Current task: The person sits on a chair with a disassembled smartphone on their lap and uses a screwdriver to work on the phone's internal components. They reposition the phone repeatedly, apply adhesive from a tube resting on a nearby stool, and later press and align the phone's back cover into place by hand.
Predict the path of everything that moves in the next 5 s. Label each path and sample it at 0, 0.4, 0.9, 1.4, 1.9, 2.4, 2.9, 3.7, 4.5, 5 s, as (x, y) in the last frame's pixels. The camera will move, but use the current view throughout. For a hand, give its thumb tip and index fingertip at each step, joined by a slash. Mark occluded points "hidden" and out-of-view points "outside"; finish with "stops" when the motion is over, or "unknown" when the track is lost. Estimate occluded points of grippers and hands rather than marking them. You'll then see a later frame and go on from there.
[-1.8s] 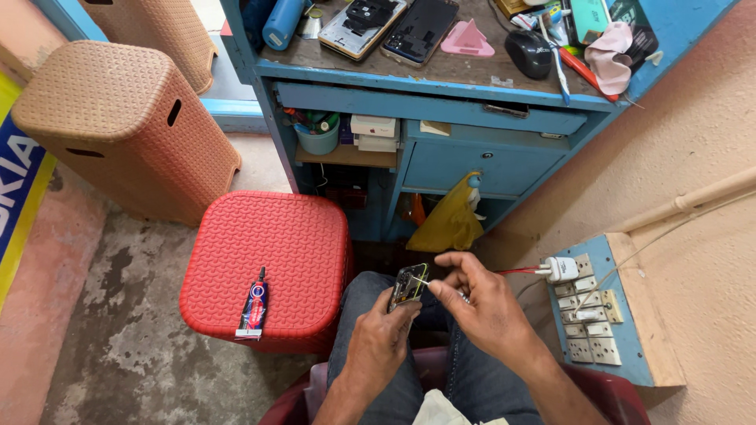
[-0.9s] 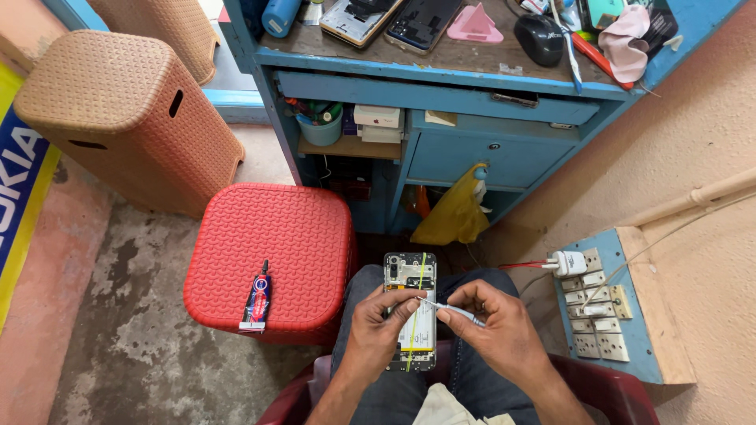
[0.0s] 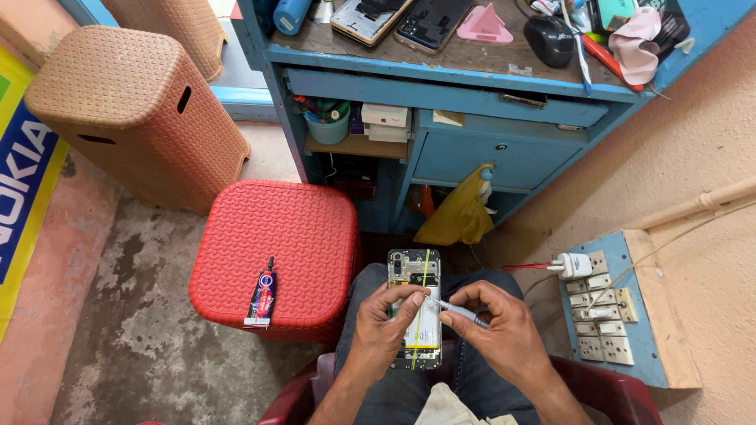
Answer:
opened smartphone with exposed battery: (415, 309) (414, 308) (416, 309) (419, 307) (419, 304) (415, 286) stops
small grey screwdriver: (461, 312) (471, 305) (472, 307) (465, 281) (457, 277) (458, 277) (457, 281) (452, 279) (452, 281) (461, 283)
left hand: (420, 298)/(428, 296) (420, 297)/(428, 295) (422, 298)/(431, 297) (430, 303)/(435, 294) (431, 306)/(435, 294) (422, 307)/(427, 293) (423, 308)/(428, 295) (419, 309)/(425, 294) stops
right hand: (444, 317)/(452, 309) (463, 314)/(461, 297) (464, 315)/(459, 297) (456, 288)/(456, 270) (446, 279)/(446, 263) (445, 281)/(450, 261) (445, 281)/(452, 267) (447, 277)/(453, 255) (448, 281)/(459, 243) (449, 280)/(458, 241)

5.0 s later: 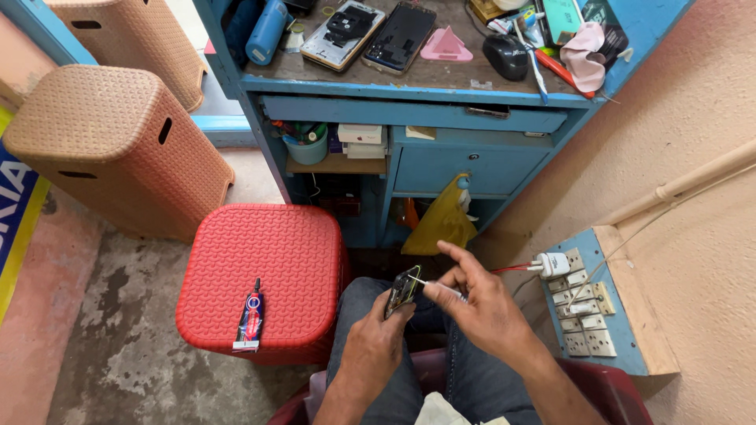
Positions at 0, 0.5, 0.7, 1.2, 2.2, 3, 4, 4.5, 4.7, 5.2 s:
opened smartphone with exposed battery: (403, 293) (405, 293) (404, 293) (416, 333) (417, 334) (408, 327) stops
small grey screwdriver: (442, 289) (444, 292) (444, 291) (474, 277) (473, 283) (474, 324) (469, 329) (467, 330) (466, 331) (477, 304)
left hand: (401, 323)/(410, 305) (401, 326)/(411, 306) (402, 324)/(410, 305) (420, 325)/(429, 321) (422, 325)/(430, 321) (407, 315)/(419, 311) (411, 324)/(417, 315) (414, 324)/(423, 316) (415, 324)/(424, 316) (423, 325)/(428, 310)
right hand: (430, 287)/(437, 248) (429, 292)/(436, 254) (430, 289)/(435, 267) (451, 290)/(446, 271) (450, 291)/(438, 273) (464, 337)/(465, 318) (459, 338)/(460, 322) (459, 339)/(457, 322) (459, 339)/(457, 322) (472, 311)/(475, 293)

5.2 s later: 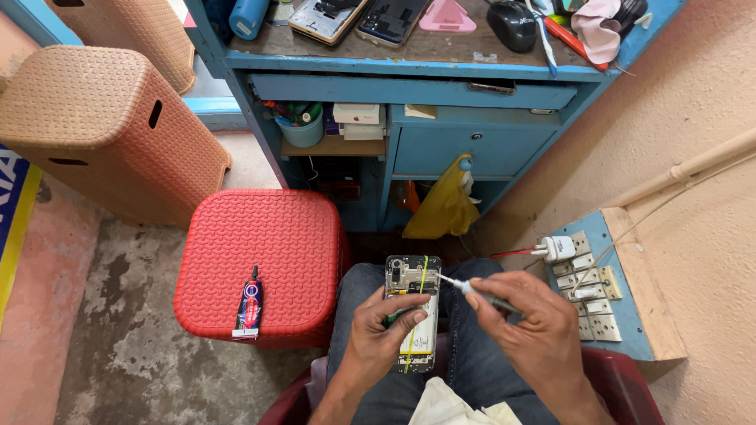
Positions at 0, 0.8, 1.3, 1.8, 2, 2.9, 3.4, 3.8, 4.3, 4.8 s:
opened smartphone with exposed battery: (411, 314) (411, 309) (407, 312) (408, 313) (412, 314) (406, 309) (409, 310) (407, 306) (408, 305) (408, 285)
small grey screwdriver: (480, 293) (471, 281) (459, 313) (464, 315) (471, 314) (468, 312) (468, 311) (476, 286) (467, 276) (451, 273)
right hand: (474, 300)/(477, 281) (466, 289)/(470, 271) (455, 324)/(453, 303) (459, 322)/(458, 302) (467, 310)/(461, 300) (459, 314)/(457, 300) (461, 312)/(459, 297) (467, 287)/(471, 271) (458, 278)/(461, 262) (449, 280)/(459, 264)

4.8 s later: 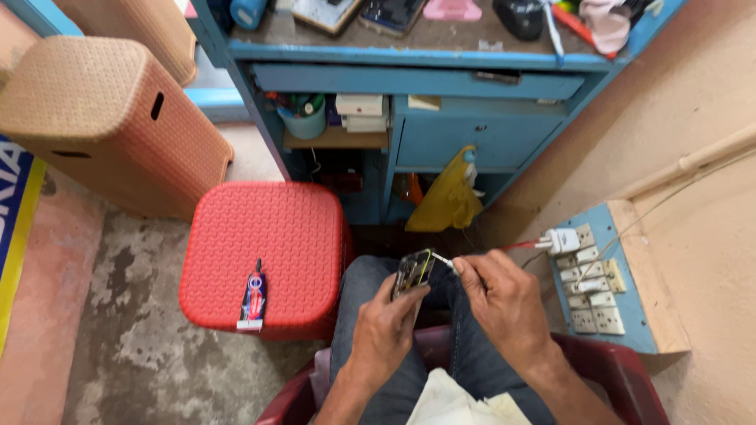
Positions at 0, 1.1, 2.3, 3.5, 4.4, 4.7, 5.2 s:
opened smartphone with exposed battery: (411, 277) (406, 274) (402, 273) (330, 277) (307, 254) stops
small grey screwdriver: (455, 266) (448, 266) (454, 268) (499, 27) (479, 25) stops
dark blue phone back cover: (392, 14) (392, 14) (392, 14) (392, 14) outside outside outside
clear phone case: hidden hidden hidden hidden (401, 11) (409, 1) outside
left hand: (414, 304)/(426, 287) (405, 306)/(419, 284) (400, 305)/(415, 284) (329, 264)/(302, 227) (314, 247)/(289, 214) (317, 250)/(294, 220) (316, 230)/(293, 204)
right hand: (452, 273)/(462, 256) (444, 264)/(446, 255) (443, 265)/(453, 229) (491, 40)/(502, 25) outside outside outside

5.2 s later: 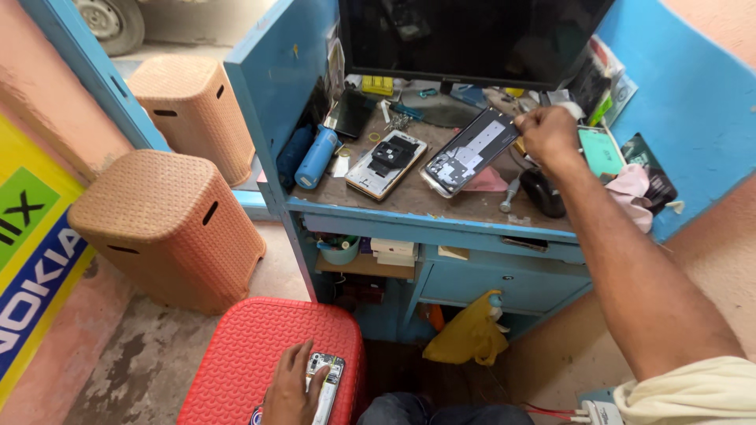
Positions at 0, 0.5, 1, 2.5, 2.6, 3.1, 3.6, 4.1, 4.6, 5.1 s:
dark blue phone back cover: (472, 150) (462, 154) (464, 152) outside outside outside outside outside outside outside
clear phone case: (469, 155) (459, 159) (442, 185) hidden hidden (428, 204) stops
left hand: (333, 358)/(314, 328) (379, 328)/(369, 296) (429, 210)/(427, 200) outside outside outside outside outside outside outside
right hand: (510, 112)/(513, 119) (507, 118)/(498, 130) (501, 117)/(494, 123) outside outside outside outside outside outside outside

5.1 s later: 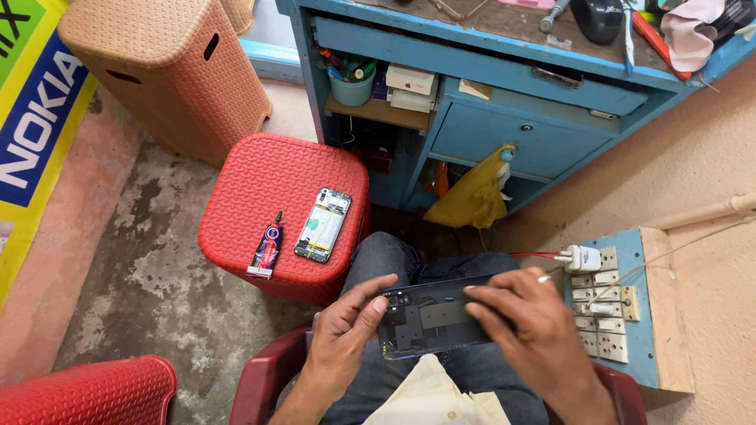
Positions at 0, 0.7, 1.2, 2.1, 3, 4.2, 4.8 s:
dark blue phone back cover: (446, 316) (441, 316) (437, 314) (428, 311) (256, 204) (366, 275) (251, 217)
left hand: (380, 302)/(394, 281) (387, 304)/(399, 283) (384, 301)/(396, 280) (375, 295)/(386, 276) (261, 224)/(263, 200) (311, 286)/(307, 260) (259, 241)/(260, 220)
right hand: (475, 310)/(475, 290) (453, 312)/(446, 294) (435, 310)/(439, 303) (423, 334)/(422, 324) (503, 304)/(499, 308) stops

